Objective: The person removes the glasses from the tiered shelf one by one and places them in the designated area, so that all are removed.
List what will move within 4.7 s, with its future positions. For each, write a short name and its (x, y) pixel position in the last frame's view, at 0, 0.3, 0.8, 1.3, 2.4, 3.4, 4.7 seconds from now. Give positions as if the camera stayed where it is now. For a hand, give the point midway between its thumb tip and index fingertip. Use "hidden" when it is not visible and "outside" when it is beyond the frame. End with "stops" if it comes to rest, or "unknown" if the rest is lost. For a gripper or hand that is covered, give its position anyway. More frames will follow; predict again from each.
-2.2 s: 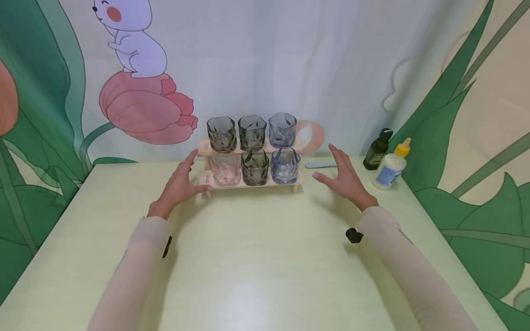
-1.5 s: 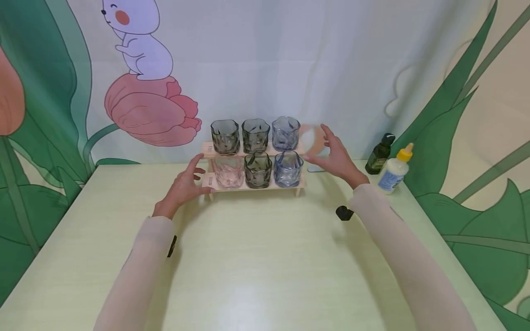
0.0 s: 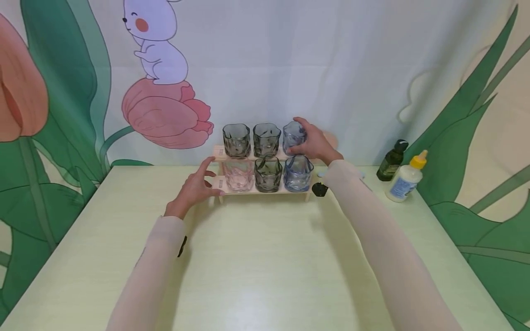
blue-gray textured glass: (295, 138) (295, 138) (295, 138) (296, 136) (325, 143) (335, 170) (334, 199)
right hand: (288, 136) (288, 137) (288, 137) (289, 135) (317, 141) (326, 165) (324, 192)

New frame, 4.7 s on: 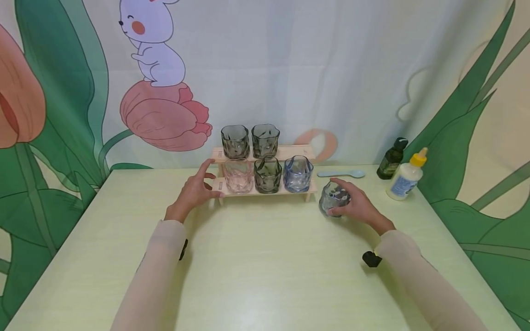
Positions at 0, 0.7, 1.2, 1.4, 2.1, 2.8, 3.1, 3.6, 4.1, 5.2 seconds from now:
smoky gray textured glass: (265, 141) (265, 141) (265, 141) (265, 141) (265, 141) (265, 141) (265, 141) (265, 141) (265, 141) (281, 135)
right hand: (324, 192) (325, 195) (324, 176) (319, 164) (293, 142) (270, 137) (262, 137) (258, 138) (258, 139) (272, 132)

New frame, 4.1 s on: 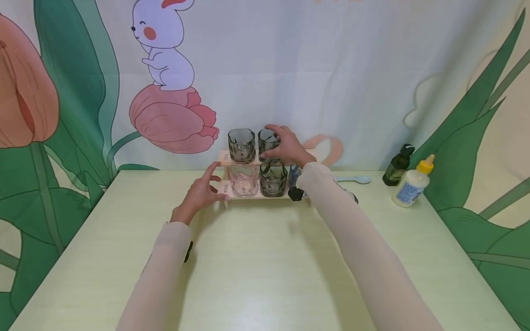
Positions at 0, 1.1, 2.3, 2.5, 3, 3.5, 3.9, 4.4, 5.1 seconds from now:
smoky gray textured glass: (271, 144) (287, 139) (327, 152) (333, 155) (348, 164) (362, 174) (373, 181) (374, 193) (370, 204)
right hand: (263, 142) (278, 136) (315, 150) (322, 152) (335, 161) (349, 169) (360, 174) (362, 186) (356, 197)

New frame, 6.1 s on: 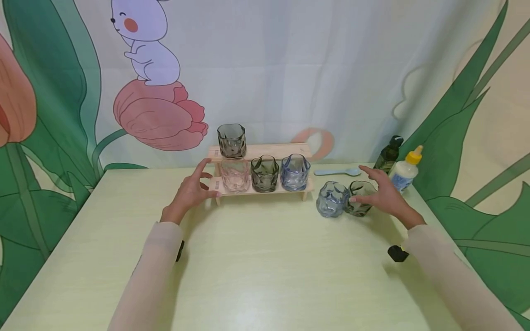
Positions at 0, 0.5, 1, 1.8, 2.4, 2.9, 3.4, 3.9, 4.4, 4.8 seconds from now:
smoky gray textured glass: (232, 141) (232, 141) (232, 141) (232, 141) (232, 141) (231, 141) (230, 142) (235, 139) (240, 136) (252, 135)
right hand: (348, 180) (328, 158) (295, 144) (254, 140) (232, 141) (227, 141) (227, 141) unknown

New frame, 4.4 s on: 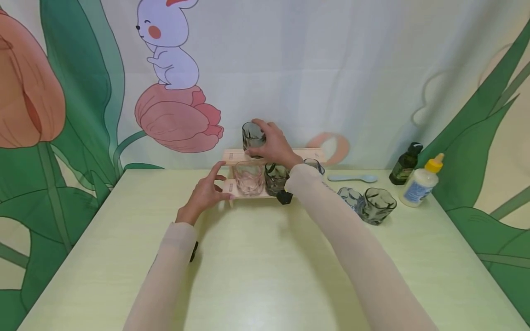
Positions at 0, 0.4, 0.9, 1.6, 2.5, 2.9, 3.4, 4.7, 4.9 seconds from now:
smoky gray textured glass: (254, 139) (266, 138) (288, 139) (329, 148) (368, 162) (383, 169) (402, 176) (409, 204) (408, 205)
right hand: (250, 138) (260, 137) (281, 138) (320, 146) (357, 157) (371, 164) (388, 171) (392, 196) (390, 197)

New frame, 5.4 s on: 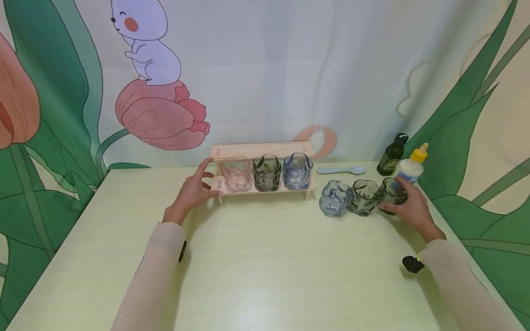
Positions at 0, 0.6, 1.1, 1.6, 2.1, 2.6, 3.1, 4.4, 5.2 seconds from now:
right hand: (378, 189) (383, 188) (378, 173) (351, 166) (324, 165) (302, 166) (294, 167) (290, 167) (298, 167)

